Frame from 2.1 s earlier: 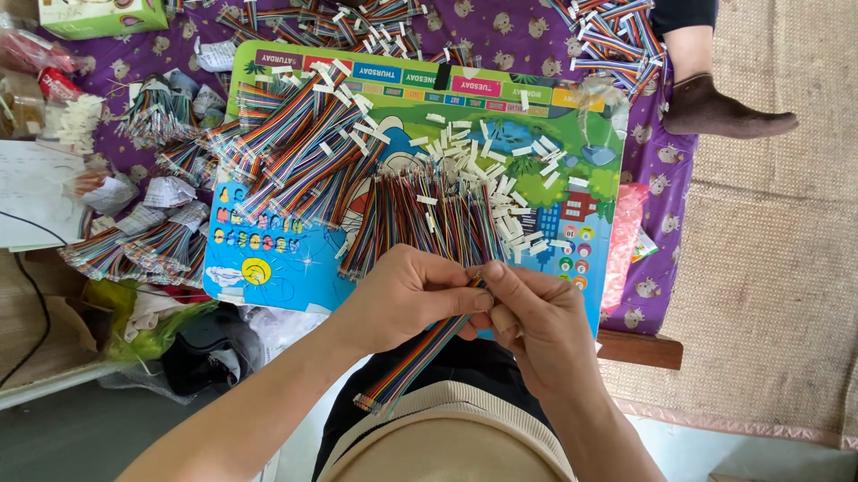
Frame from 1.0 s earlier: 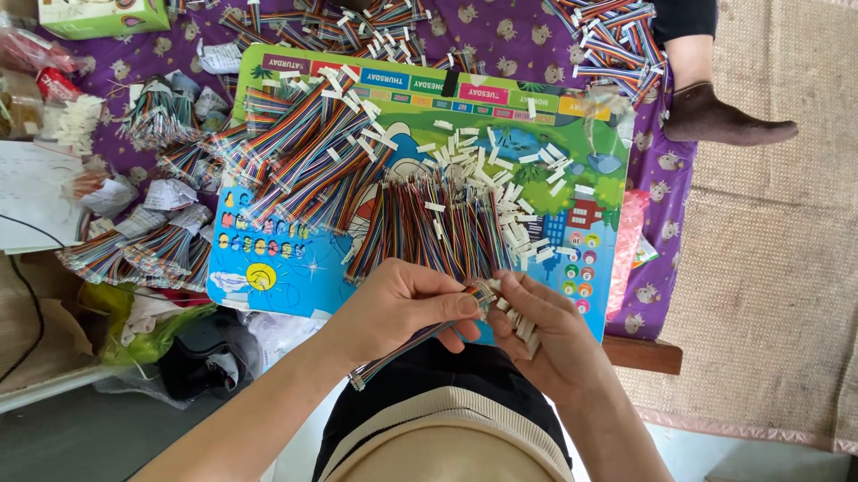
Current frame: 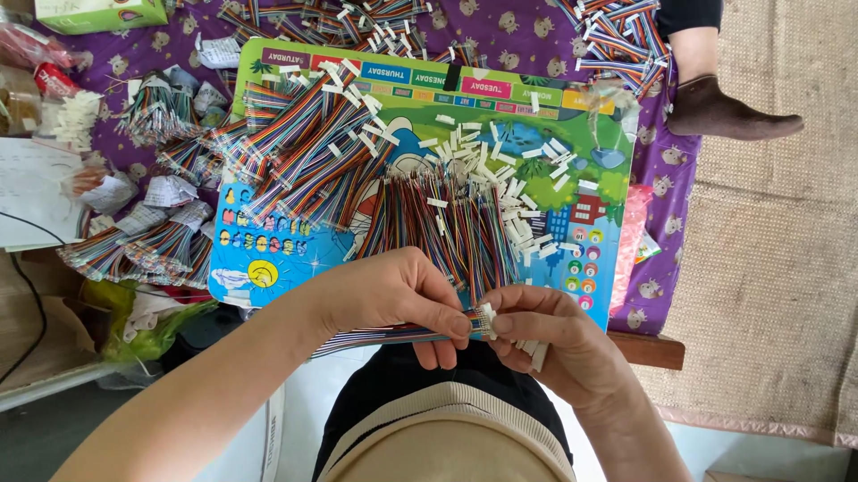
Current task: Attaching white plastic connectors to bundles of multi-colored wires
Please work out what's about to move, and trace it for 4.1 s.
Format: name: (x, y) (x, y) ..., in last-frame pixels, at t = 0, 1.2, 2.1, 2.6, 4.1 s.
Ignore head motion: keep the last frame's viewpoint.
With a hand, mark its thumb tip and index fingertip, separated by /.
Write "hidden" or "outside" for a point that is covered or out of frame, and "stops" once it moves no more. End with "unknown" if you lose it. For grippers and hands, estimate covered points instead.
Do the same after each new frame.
handful of white connectors: (532, 349) (537, 319) (553, 358) (553, 364) (539, 374)
left hand: (471, 330)/(464, 347) (473, 335)/(458, 347) (488, 338)/(470, 350) (487, 343)/(470, 352) (482, 323)/(458, 343)

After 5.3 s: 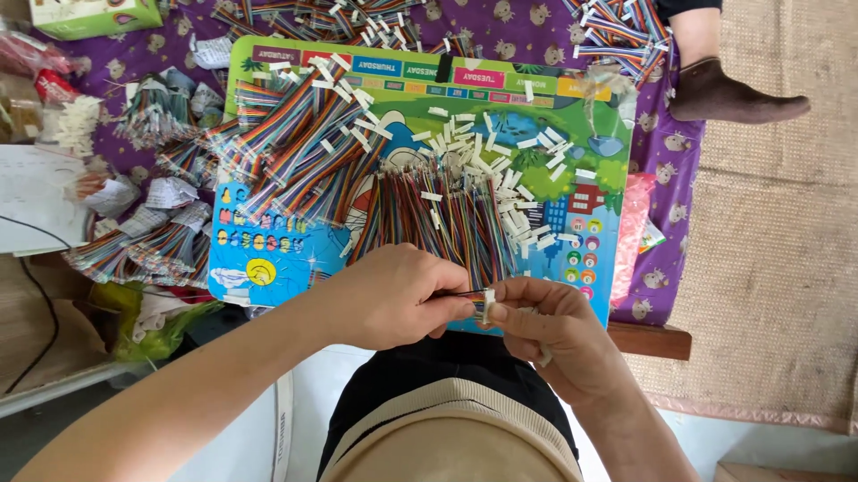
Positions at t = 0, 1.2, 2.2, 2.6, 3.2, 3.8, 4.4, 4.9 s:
rainbow ribbon wire bundle: (399, 297) (406, 298) (422, 297) (427, 306) (425, 283) (406, 281) (359, 171) (359, 171)
white plastic connector: (488, 304) (483, 292) (493, 294) (497, 293) (501, 287) (487, 282) (382, 127) (382, 127)
handful of white connectors: (543, 353) (533, 351) (541, 342) (546, 338) (545, 323) (528, 341) hidden hidden
left hand: (470, 307)/(446, 323) (473, 304)/(459, 325) (470, 246)/(470, 260) (472, 282)/(464, 300) (478, 307)/(466, 302) (475, 300)/(447, 306) (457, 292)/(435, 301) (504, 265)/(510, 285)
right hand: (494, 314)/(493, 299) (486, 304)/(483, 291) (493, 302)/(497, 293) (501, 304)/(500, 288) (500, 300)/(504, 286) (485, 295)/(487, 289) (493, 287)/(518, 290) (487, 296)/(481, 306)

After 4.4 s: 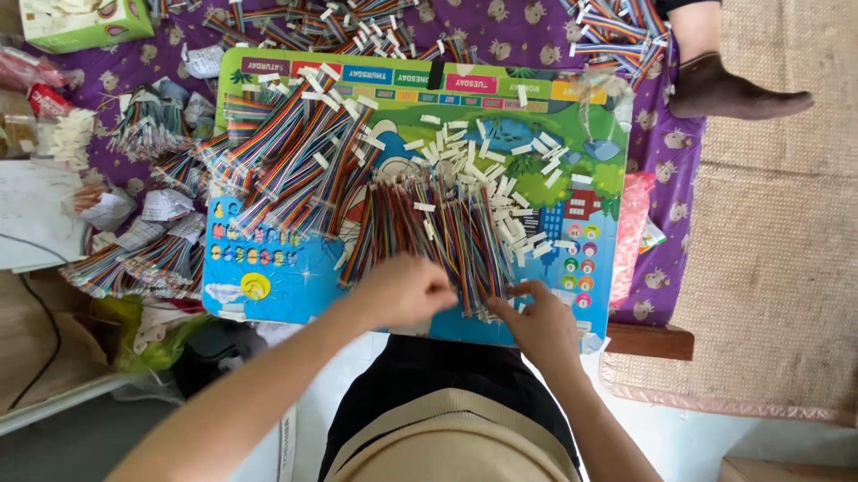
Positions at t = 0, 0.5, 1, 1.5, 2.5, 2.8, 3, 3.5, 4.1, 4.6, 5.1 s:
rainbow ribbon wire bundle: hidden (489, 238) (445, 266) (431, 320) (423, 334) (420, 334) (415, 339) (414, 332) (401, 343) (384, 341) (383, 347)
white plastic connector: hidden hidden hidden hidden hidden (508, 289) (492, 279) (489, 292) (479, 314) (483, 325) (488, 339)
handful of white connectors: hidden hidden hidden hidden (532, 332) (534, 316) (530, 320) (524, 338) (535, 347) (539, 358) (540, 368)
left hand: (452, 305)/(431, 314) (497, 281)/(504, 300) (443, 191)/(462, 195) (495, 289)/(499, 292) (484, 297)/(487, 306) (481, 293)/(483, 310) (482, 302)/(483, 322) (481, 303)/(482, 324) (470, 342)/(469, 354) (460, 350)/(453, 368) (459, 363)/(449, 379)
right hand: (489, 298)/(515, 299) (482, 310)/(477, 319) (450, 351)/(441, 365) (505, 241)/(488, 267) (522, 256)/(474, 272) (520, 291)/(497, 271) (508, 285)/(490, 264) (493, 305)/(481, 298) (490, 322)/(478, 309) (497, 329)/(485, 312) (495, 348)/(483, 328)

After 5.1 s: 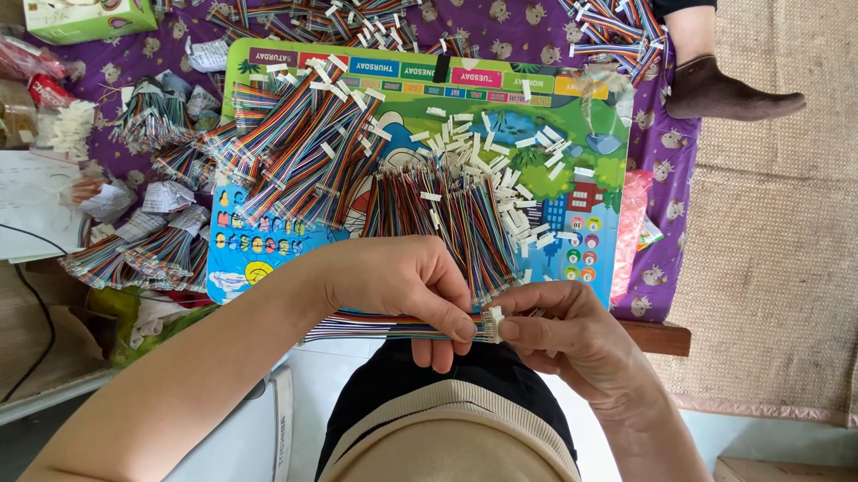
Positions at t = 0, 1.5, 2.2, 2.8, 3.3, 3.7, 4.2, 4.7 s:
rainbow ribbon wire bundle: (394, 325) (405, 325) (408, 311) (402, 285) (362, 204) (411, 255) (347, 195) (335, 176)
white plastic connector: (496, 320) (493, 315) (490, 312) (489, 281) (431, 184) (489, 250) (403, 147) (384, 130)
handful of white connectors: (548, 348) (544, 319) (532, 324) hidden hidden hidden hidden hidden
left hand: (472, 337)/(461, 354) (478, 331)/(461, 344) (465, 323)/(447, 346) (475, 292)/(445, 305) (412, 205)/(402, 216) (471, 258)/(457, 264) (398, 171)/(390, 169) (487, 284)/(490, 293)
right hand: (504, 329)/(491, 311) (493, 322)/(486, 312) (482, 323)/(479, 316) (488, 293)/(488, 289) (515, 268)/(505, 277) (494, 272)/(479, 272) (482, 297)/(501, 308) (508, 292)/(503, 310)

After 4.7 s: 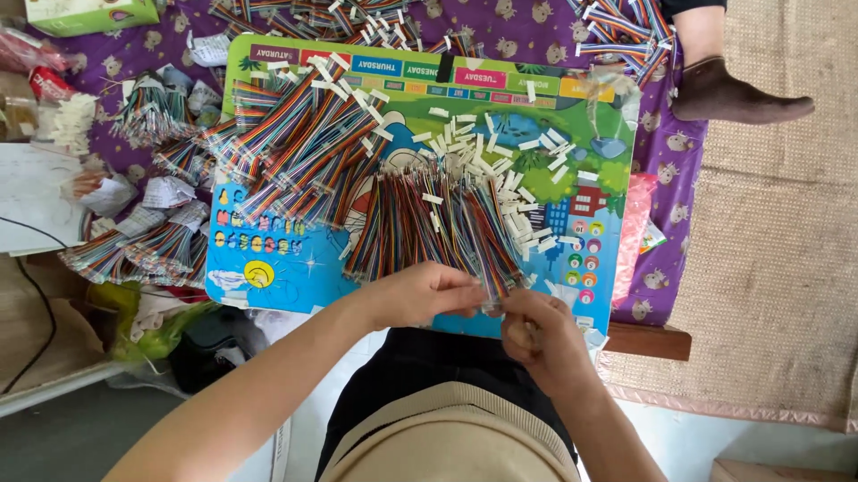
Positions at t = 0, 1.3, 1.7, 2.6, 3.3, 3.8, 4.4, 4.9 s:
rainbow ribbon wire bundle: (477, 252) (452, 333) (445, 345) (441, 346) (433, 324) (416, 334) (403, 342) (397, 338)
white plastic connector: hidden hidden hidden hidden hidden (492, 297) (489, 318) (488, 325)
handful of white connectors: hidden hidden hidden hidden (534, 310) (526, 331) (528, 348) (533, 354)
left hand: (488, 292)/(491, 299) (522, 282)/(508, 307) (515, 310)/(514, 325) (504, 300)/(506, 313) (495, 284)/(497, 302) (480, 313)/(490, 322) (475, 343)/(466, 359) (471, 341)/(458, 358)
right hand: (510, 298)/(504, 316) (543, 252)/(513, 249) (523, 259)/(515, 293) (532, 258)/(543, 328) (529, 257)/(502, 251) (496, 311)/(502, 300) (496, 320)/(486, 312) (498, 334)/(484, 314)

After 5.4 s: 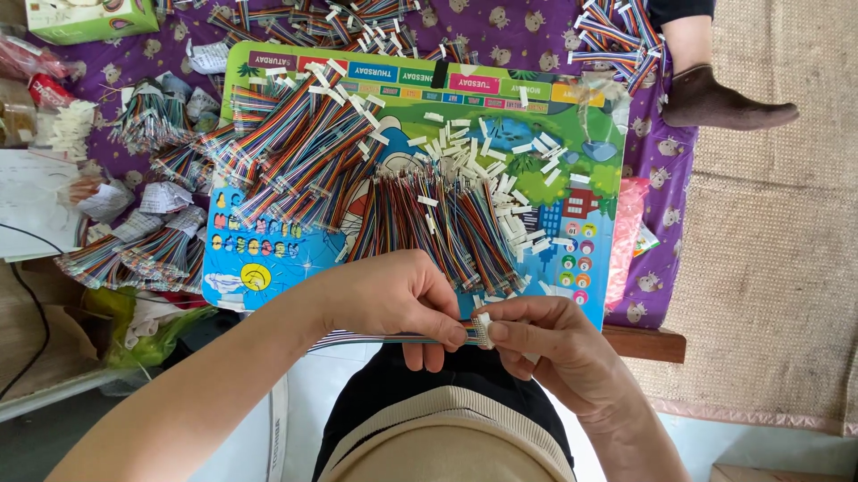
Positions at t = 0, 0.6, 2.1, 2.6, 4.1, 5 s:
rainbow ribbon wire bundle: (393, 336) (396, 337) (392, 342) (407, 325) (317, 167) (317, 167)
rainbow ribbon wire bundle: hidden hidden hidden hidden (472, 270) (486, 247)
white plastic connector: (484, 328) (484, 326) (473, 334) (491, 326) (372, 134) (372, 134)
handful of white connectors: (531, 353) (530, 328) (522, 333) (532, 323) hidden (515, 340)
left hand: (467, 342)/(451, 355) (467, 336)/(455, 348) (464, 337)/(443, 367) (464, 318)/(440, 335) (466, 252)/(490, 247) (486, 278)/(497, 285)
right hand: (494, 332)/(481, 316) (487, 331)/(483, 322) (472, 333)/(473, 330) (492, 326)/(490, 320) (496, 325)/(530, 348) (502, 306)/(501, 336)

